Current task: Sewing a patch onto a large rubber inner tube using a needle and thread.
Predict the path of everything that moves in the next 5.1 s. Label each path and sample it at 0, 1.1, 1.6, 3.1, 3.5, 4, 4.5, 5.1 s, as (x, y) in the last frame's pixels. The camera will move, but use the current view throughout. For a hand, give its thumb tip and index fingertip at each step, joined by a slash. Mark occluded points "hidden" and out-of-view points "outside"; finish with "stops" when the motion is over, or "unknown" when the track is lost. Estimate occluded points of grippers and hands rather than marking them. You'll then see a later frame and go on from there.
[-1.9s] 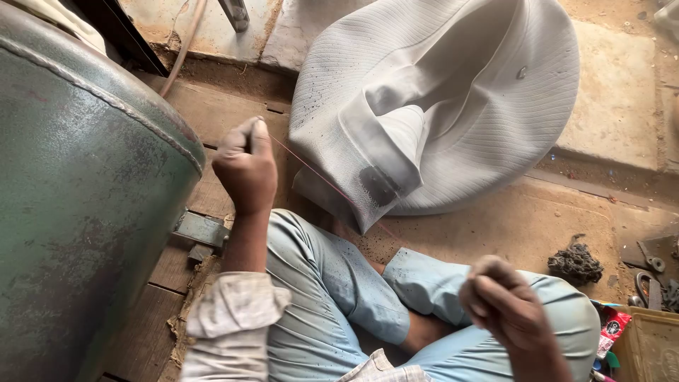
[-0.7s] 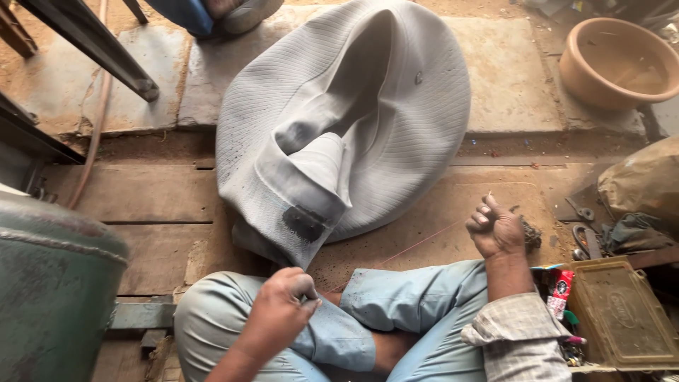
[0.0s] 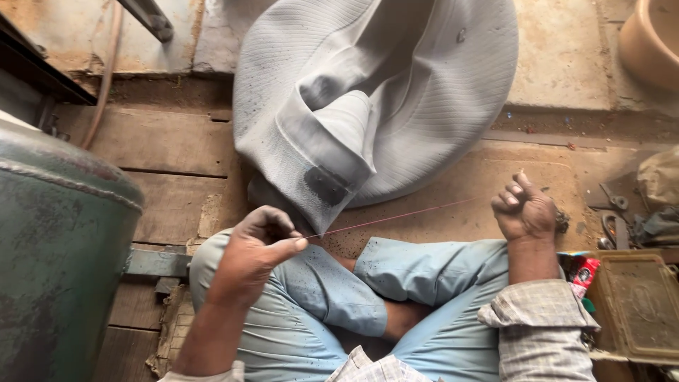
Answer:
large grey rubber inner tube: (371, 93) (371, 93) (371, 93) (358, 106) (361, 109) (357, 111) (352, 112) (348, 112)
sewing needle with pink thread: (403, 215) (399, 215) (399, 219) (433, 206) (383, 206) (348, 196) stops
left hand: (303, 242)/(290, 229) (285, 245)/(287, 243) (286, 250)/(286, 245) (324, 212)/(332, 216) (326, 210)/(333, 211) (327, 206)/(335, 209) (325, 206)/(332, 208) (325, 210)/(332, 216)
right hand: (521, 174)/(517, 178) (523, 172)/(519, 175) (527, 174)/(523, 176) (441, 210)/(437, 203) (394, 213)/(390, 210) (355, 198)/(353, 196) (350, 207)/(353, 205) (352, 203)/(348, 204)

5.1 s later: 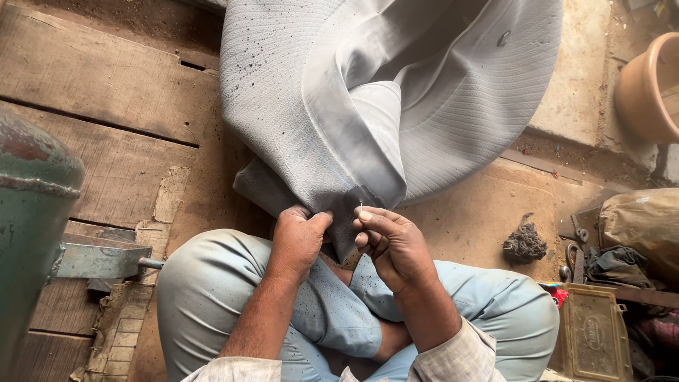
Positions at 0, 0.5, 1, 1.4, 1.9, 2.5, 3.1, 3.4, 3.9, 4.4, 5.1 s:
left hand: (329, 213)/(333, 218) (328, 220)/(331, 226) (338, 191)/(347, 196) (335, 193)/(347, 201) (336, 191)/(349, 199) (337, 191)/(348, 199) (339, 190)/(349, 199) (339, 190)/(352, 201) (341, 191)/(352, 205) (340, 191)/(354, 202) (359, 215)/(360, 214)
right hand: (368, 213)/(360, 212) (360, 220)/(356, 217) (358, 221)/(354, 215) (357, 223)/(353, 218) (367, 218)/(363, 217) (361, 219)/(356, 216) (361, 219)/(357, 216) (363, 215)/(359, 213) (360, 220)/(358, 223) (379, 216)/(377, 211) (367, 190)/(367, 190)

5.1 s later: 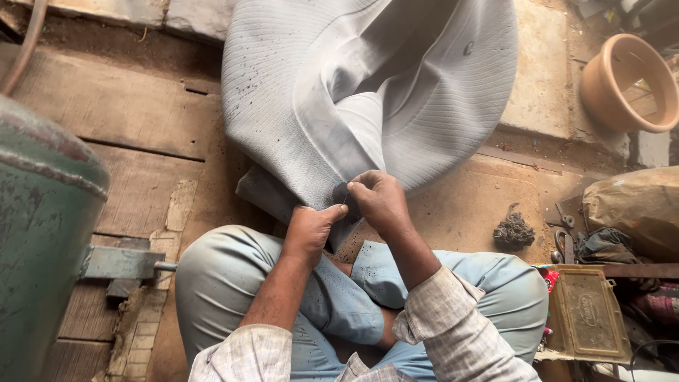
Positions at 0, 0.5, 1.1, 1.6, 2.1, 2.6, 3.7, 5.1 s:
sewing needle with pink thread: (347, 195) (347, 192) (361, 162) (475, 102) (620, 91) (362, 194) (341, 197) (343, 197)
left hand: (345, 209)/(347, 208) (343, 206)/(346, 211) (344, 212)/(346, 213) (332, 209)/(333, 213) (330, 209)/(334, 212) (329, 205)/(336, 208) (321, 195)/(337, 200) (318, 188)/(335, 193)
right hand: (351, 186)/(351, 187) (356, 181)/(358, 183) (370, 156)/(368, 156) (482, 95)/(480, 97) (622, 94)/(625, 91) (373, 205)/(368, 200) (345, 201)/(344, 202) (349, 202)/(346, 201)

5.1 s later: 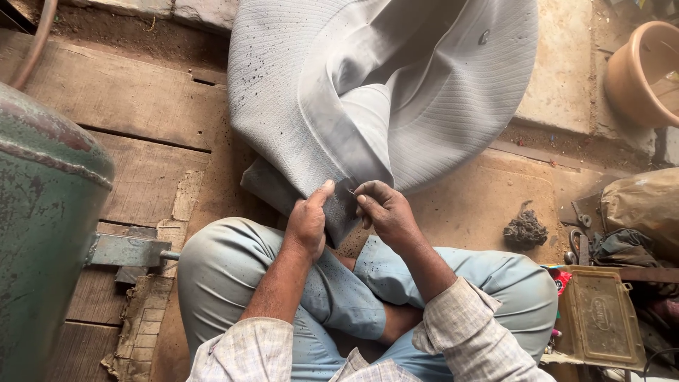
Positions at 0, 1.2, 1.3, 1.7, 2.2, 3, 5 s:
sewing needle with pink thread: (352, 192) (350, 191) (348, 191) (351, 192) (346, 191) (338, 192) (228, 286)
left hand: (327, 182)/(345, 188) (330, 184)/(346, 195) (331, 183)/(347, 194) (313, 177)/(330, 179) (312, 177)/(335, 189) (313, 177)/(340, 192) (340, 189)/(342, 190)
right hand: (359, 198)/(355, 196) (355, 196)/(351, 196) (355, 196)/(352, 196) (357, 199)/(359, 201) (354, 200)/(358, 201) (341, 187)/(345, 185) outside

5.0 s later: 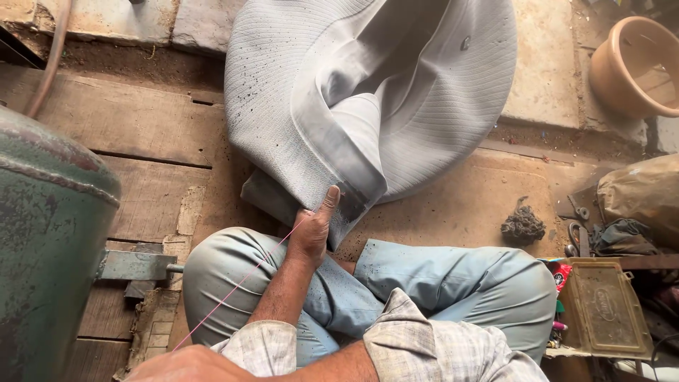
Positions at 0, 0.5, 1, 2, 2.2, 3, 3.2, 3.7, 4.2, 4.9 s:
sewing needle with pink thread: (233, 291) (236, 289) (241, 285) (340, 203) (341, 202) (339, 203) (338, 204) (343, 197) (343, 199) (346, 191)
left hand: (334, 191)/(338, 193) (319, 185)/(327, 192) (317, 185)/(334, 194) (314, 185)/(334, 191) (315, 185)/(332, 191) (318, 183)/(337, 193) (319, 183)/(340, 195) (319, 186)/(338, 190) (316, 186)/(339, 192) (342, 206)/(343, 199)

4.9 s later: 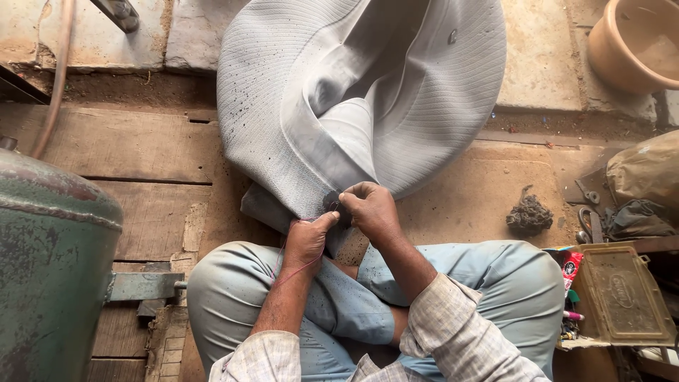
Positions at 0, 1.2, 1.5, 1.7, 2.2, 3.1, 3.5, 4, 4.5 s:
sewing needle with pink thread: (339, 198) (411, 188) (416, 183) (416, 178) (432, 177) (441, 192) (441, 192) (359, 202) (338, 204)
left hand: (336, 214)/(338, 207) (297, 190)/(307, 188) (293, 190)/(301, 190) (287, 191)/(301, 188) (332, 209)/(327, 195) (318, 208)/(320, 209) (319, 209)/(320, 207) (305, 199)/(312, 191) (295, 198)/(311, 194)
right hand: (343, 195)/(344, 197) (452, 168)/(447, 162) (471, 160)/(465, 155) (473, 157)/(467, 151) (502, 153)/(496, 150) (540, 171)/(541, 172) (539, 174)/(540, 174) (379, 205)/(373, 197) (343, 211)/(342, 212)

